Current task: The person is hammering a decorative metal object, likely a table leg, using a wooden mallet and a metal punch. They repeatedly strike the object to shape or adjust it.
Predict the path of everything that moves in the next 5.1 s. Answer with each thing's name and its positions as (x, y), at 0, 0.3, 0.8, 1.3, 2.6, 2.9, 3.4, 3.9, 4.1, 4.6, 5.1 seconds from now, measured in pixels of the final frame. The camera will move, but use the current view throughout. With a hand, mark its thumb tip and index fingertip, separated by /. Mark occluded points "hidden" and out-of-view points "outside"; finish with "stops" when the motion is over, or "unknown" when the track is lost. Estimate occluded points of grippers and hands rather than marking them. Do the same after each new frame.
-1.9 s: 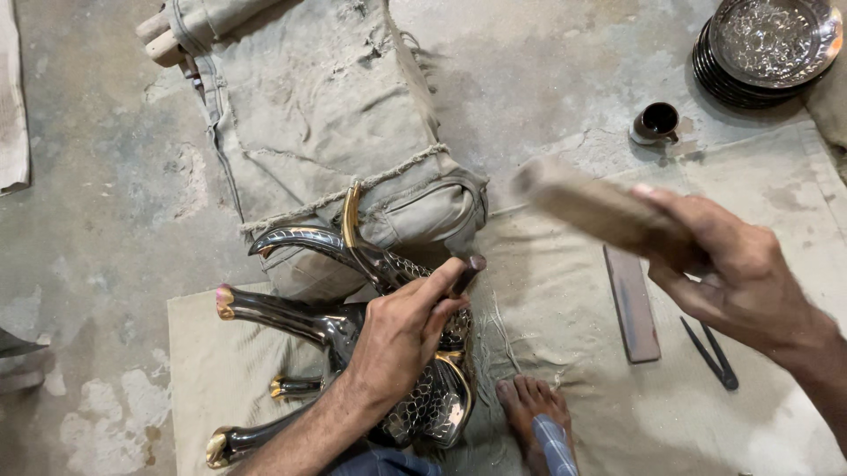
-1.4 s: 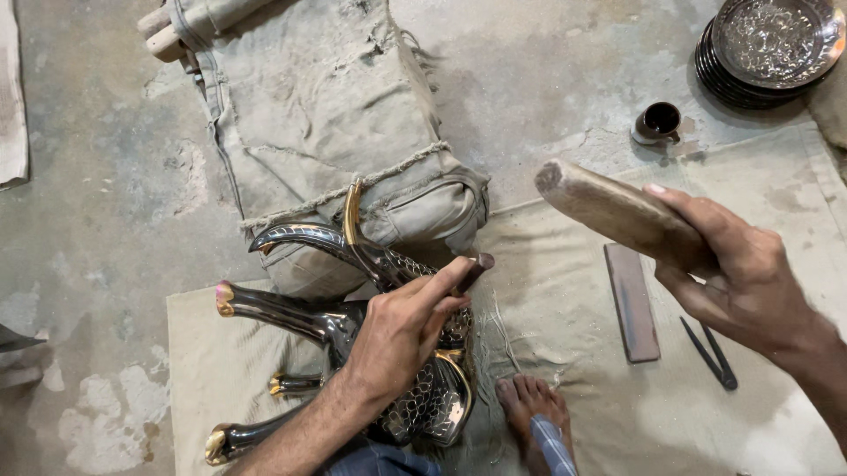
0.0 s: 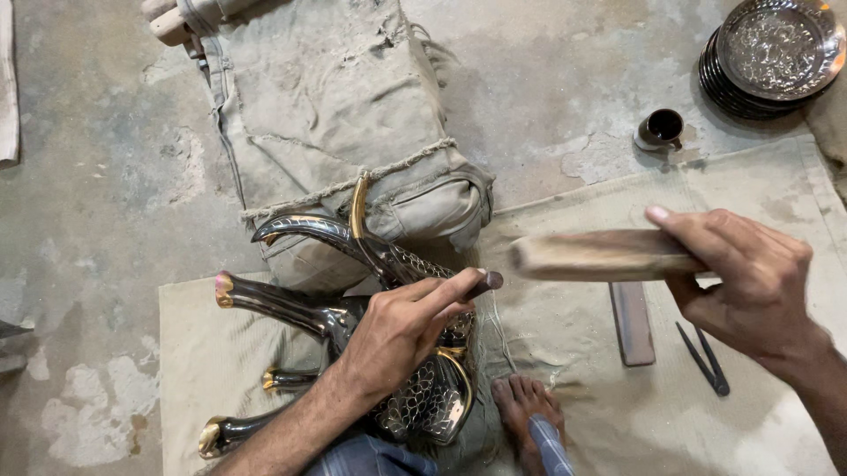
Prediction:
wooden mallet stick: (635, 255) (674, 240) (658, 247) (664, 259) (624, 269) (637, 268) (632, 266) (632, 257) (623, 257) (610, 261) (589, 241)
dark metal punch: (476, 288) (476, 290) (476, 295) (476, 300) (473, 304) (470, 306) (469, 304) (467, 295) (467, 291) (465, 291) (465, 227)
left hand: (463, 313)/(478, 268) (464, 314)/(472, 270) (464, 322)/(475, 276) (463, 324)/(477, 281) (455, 325)/(474, 286) (455, 327)/(474, 286) (455, 325)/(473, 282) (454, 321)/(465, 272) (454, 316)/(464, 269) (453, 317)/(463, 274) (462, 275)/(460, 210)
right hand: (647, 253)/(643, 208) (660, 260)/(680, 198) (656, 266)/(663, 206) (658, 259)/(663, 211) (646, 267)/(624, 223) (657, 257)/(625, 232) (645, 259)/(622, 228) (654, 250)/(617, 217) (658, 258)/(610, 218) (641, 267)/(617, 230) (587, 309)/(598, 231)

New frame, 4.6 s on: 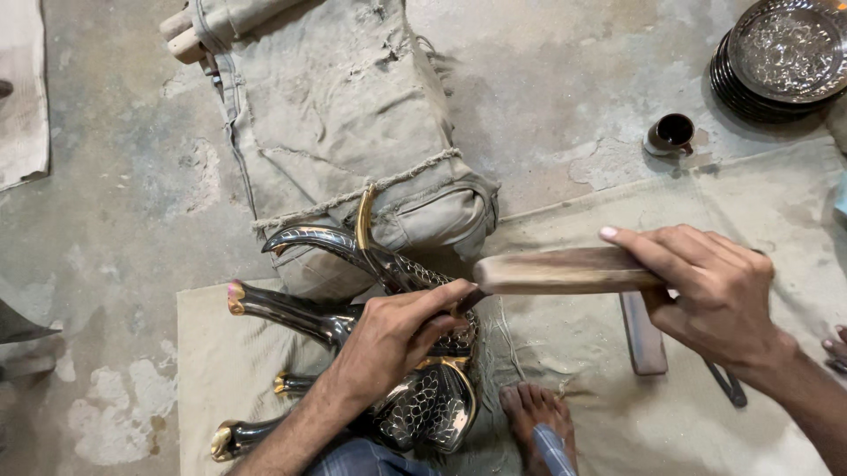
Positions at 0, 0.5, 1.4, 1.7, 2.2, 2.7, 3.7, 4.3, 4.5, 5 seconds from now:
wooden mallet stick: (615, 270) (595, 249) (576, 303) (577, 303) (575, 295) (598, 294) (573, 290) (612, 270) (603, 272) (602, 276)
dark metal punch: (467, 300) (468, 236) (520, 294) (523, 295) (520, 284) (515, 278) (510, 272) (507, 267) (504, 266) (499, 262)
left hand: (456, 326)/(465, 283) (465, 284)/(464, 220) (491, 316)/(518, 288) (493, 315)/(524, 286) (492, 313)/(513, 279) (490, 308)/(509, 278) (486, 306)/(500, 276) (487, 302)/(499, 266) stops
right hand: (648, 275)/(622, 239) (594, 318)/(604, 239) (542, 339)/(554, 348) (544, 341)/(556, 342) (557, 334)/(564, 325) (568, 325)/(573, 315) (562, 336)/(566, 312) (590, 314)/(591, 278) (587, 311)/(592, 266) (594, 311)/(603, 262)

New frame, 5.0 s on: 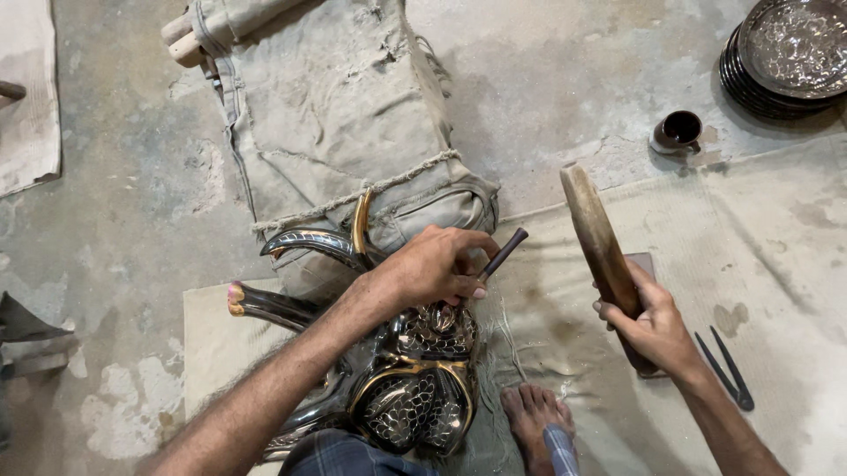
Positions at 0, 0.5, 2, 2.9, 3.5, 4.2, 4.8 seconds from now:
wooden mallet stick: (610, 271) (606, 261) (597, 236) (613, 223) (610, 212) (594, 223) (594, 211)
dark metal punch: (499, 258) (496, 257) (489, 245) (484, 239) (474, 236) stops
left hand: (486, 296)/(494, 257) (481, 294)/(487, 257) (479, 284)/(479, 249) (477, 279)/(475, 239) (474, 276)/(468, 225) (476, 276)/(470, 219) (470, 278)/(464, 228)
right hand: (601, 306)/(611, 256) (596, 300)/(602, 253) (611, 279)/(599, 221) (607, 264)/(608, 206) (606, 254)/(607, 198) (619, 265)/(587, 205) (621, 253)/(593, 192)

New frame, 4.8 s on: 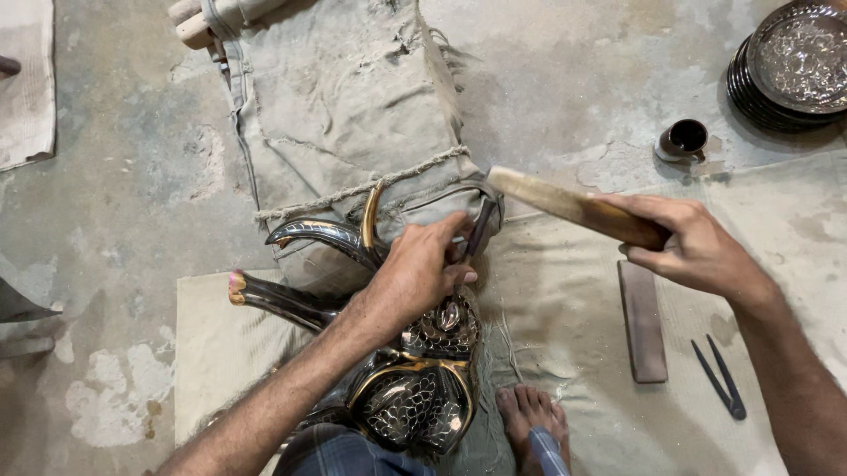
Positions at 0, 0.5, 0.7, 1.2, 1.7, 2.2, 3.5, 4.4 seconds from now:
wooden mallet stick: (598, 217) (595, 212) (622, 183) (603, 176) (598, 169) (606, 200) (603, 150) (619, 183)
dark metal punch: (476, 233) (470, 231) (470, 230) (457, 230) (456, 232) (452, 231) (443, 236) (444, 237)
left hand: (475, 278)/(471, 227) (472, 275)/(462, 231) (472, 273)/(465, 225) (465, 274)/(445, 238) (462, 275)/(441, 241) (458, 269)/(444, 237) (455, 274)/(435, 243) (453, 276)/(434, 247)
right hand: (622, 259)/(598, 198) (619, 258)/(595, 194) (618, 232)/(616, 162) (605, 226)/(594, 153) (618, 215)/(600, 149) (633, 230)/(590, 177) (620, 206)/(597, 134) (653, 210)/(590, 154)

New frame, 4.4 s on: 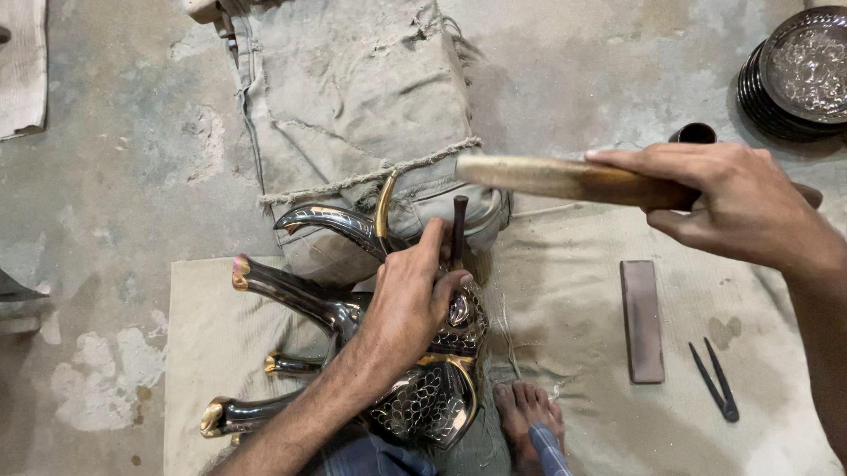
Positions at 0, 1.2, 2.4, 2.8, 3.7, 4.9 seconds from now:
wooden mallet stick: (631, 186) (637, 208) (632, 234) (645, 237) (630, 218) (655, 204)
dark metal punch: (458, 233) (455, 239) (460, 278) (462, 273) (479, 246) (498, 235)
left hand: (465, 272)/(448, 242) (465, 277)/(449, 247) (456, 312)/(457, 258) (462, 302)/(461, 251) (472, 283)/(478, 229) (483, 275)/(489, 226)
right hand: (663, 215)/(605, 157) (665, 233)/(607, 183) (649, 267)/(632, 205) (655, 267)/(631, 202) (644, 264)/(642, 188) (653, 258)/(664, 184)

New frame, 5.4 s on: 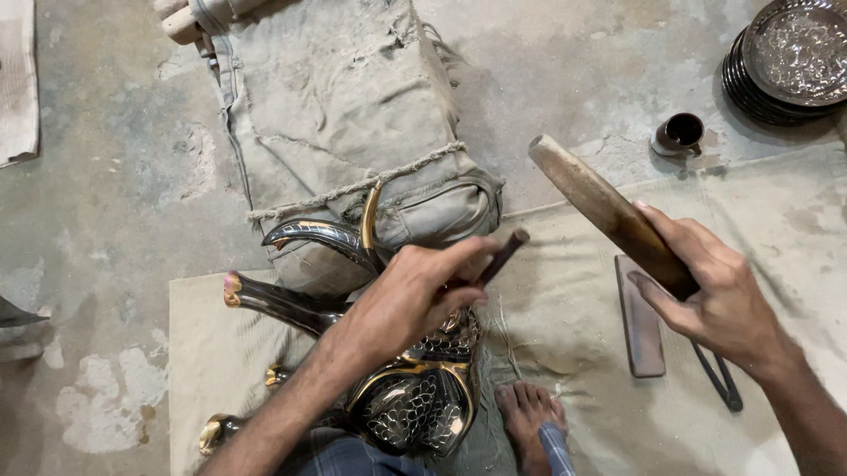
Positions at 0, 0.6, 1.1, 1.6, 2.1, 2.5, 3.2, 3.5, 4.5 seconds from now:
wooden mallet stick: (633, 231) (666, 315) (626, 309) (660, 300) (631, 302) (635, 278) (633, 277) (642, 287) (633, 216)
dark metal punch: (498, 262) (498, 324) (505, 321) (511, 309) (513, 307) (504, 272) (511, 273) (507, 268) (480, 231)
left hand: (479, 302)/(493, 247) (469, 346)/(504, 305) (466, 338)/(506, 303) (480, 333)/(514, 295) (483, 330)/(518, 292) (489, 303)/(506, 252) (488, 303)/(510, 252) (491, 294)/(505, 241) (484, 273)/(481, 219)
right hand: (632, 281)/(638, 205) (640, 329)/(670, 277) (661, 321)/(642, 279) (641, 329)/(658, 266) (660, 325)/(649, 276) (650, 322)/(646, 260) (641, 316)/(634, 252) (644, 314)/(628, 254) (650, 265)/(645, 205)

